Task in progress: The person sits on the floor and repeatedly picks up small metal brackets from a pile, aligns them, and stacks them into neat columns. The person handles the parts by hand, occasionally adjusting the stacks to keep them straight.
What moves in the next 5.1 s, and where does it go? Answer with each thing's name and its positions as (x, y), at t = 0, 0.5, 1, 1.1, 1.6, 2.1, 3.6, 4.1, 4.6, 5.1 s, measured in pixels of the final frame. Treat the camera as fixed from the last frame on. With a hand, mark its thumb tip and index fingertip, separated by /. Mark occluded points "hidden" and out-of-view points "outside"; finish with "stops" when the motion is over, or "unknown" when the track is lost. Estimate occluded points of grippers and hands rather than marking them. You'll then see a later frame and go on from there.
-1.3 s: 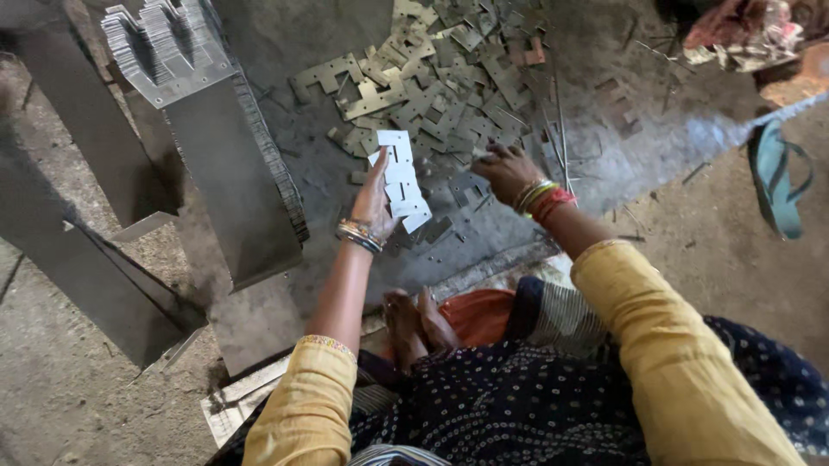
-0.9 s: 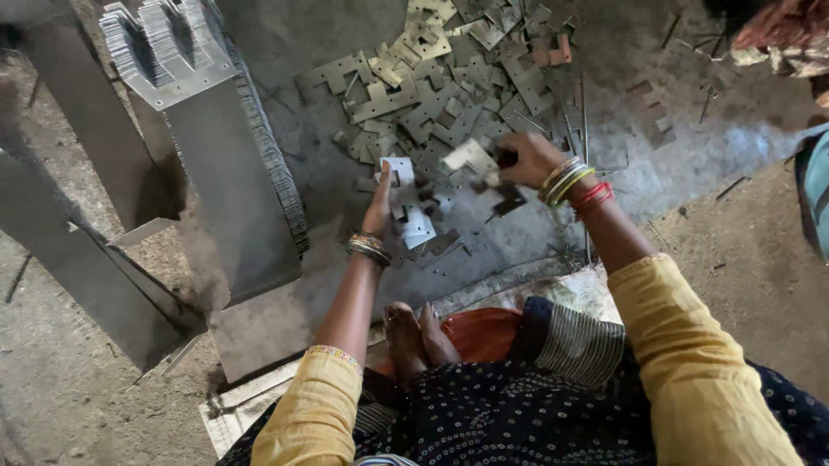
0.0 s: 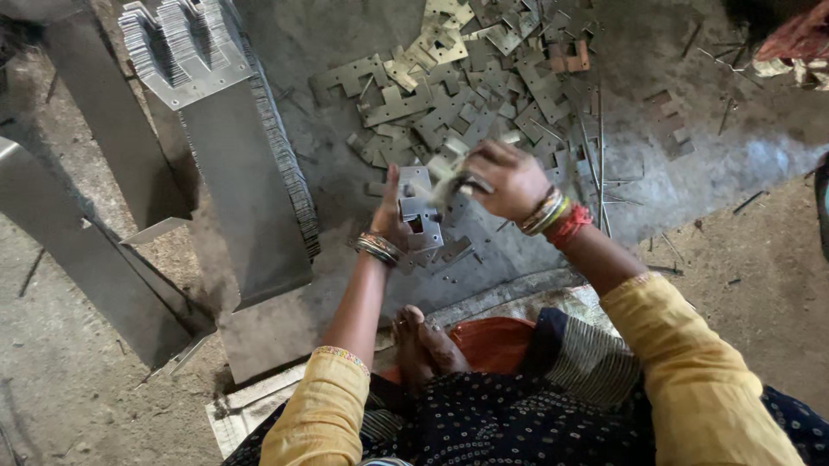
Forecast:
stack of notched metal brackets: (418, 210) (405, 196) (408, 190) (408, 192) (405, 198) (414, 195) (395, 193) (397, 198) (407, 197) (407, 197)
notched metal bracket: hidden (462, 140) (440, 162) (437, 165) (418, 208) hidden hidden hidden hidden hidden
left hand: (393, 168)/(427, 184) (392, 177)/(411, 181) (412, 180)/(410, 173) (411, 180)/(413, 173) (373, 161)/(411, 172) (374, 163)/(403, 165) (356, 160)/(404, 168) (363, 163)/(400, 166) (392, 170)/(398, 178) (390, 167)/(397, 167)
right hand: (472, 179)/(468, 161) (488, 146)/(465, 121) (461, 171)/(460, 146) (454, 174)/(453, 150) (457, 216)/(440, 211) (478, 131)/(484, 112) (460, 148)/(453, 139) (492, 149)/(477, 135) (460, 122)/(483, 104) (485, 126)/(500, 117)

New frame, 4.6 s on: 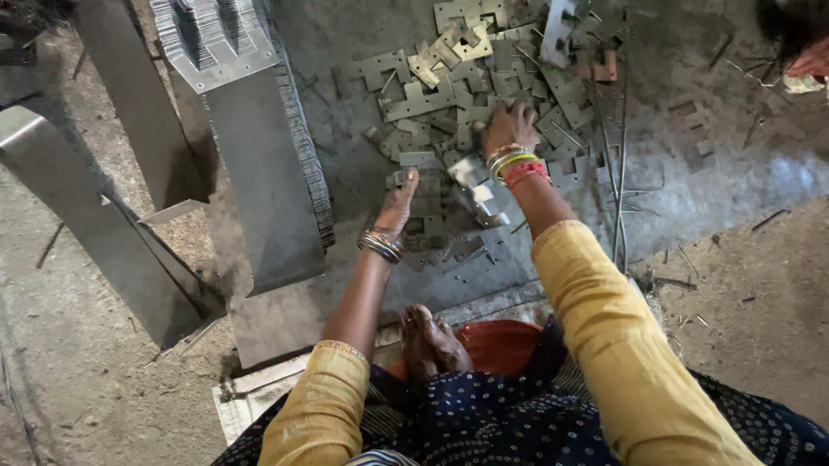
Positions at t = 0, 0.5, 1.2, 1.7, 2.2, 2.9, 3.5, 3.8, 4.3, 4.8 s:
notched metal bracket: (477, 190) (478, 189) (478, 189) (472, 182) (451, 185) hidden hidden hidden hidden hidden
left hand: (410, 174)/(414, 182) (409, 170)/(414, 172) (412, 171)/(412, 176) (409, 173)/(414, 171) (404, 174)/(420, 180) (392, 172)/(402, 176) (371, 171)/(407, 168) (373, 170)/(392, 161) (385, 167)/(396, 164) (408, 181)/(418, 177)
right hand: (477, 131)/(500, 115) (501, 136)/(516, 128) (524, 171)/(533, 166) (472, 203)/(486, 183) (483, 177)/(475, 160) (489, 162)/(478, 141) (471, 127)/(490, 121) (477, 132)/(489, 134) (479, 145)/(503, 133) (500, 157)/(517, 143)

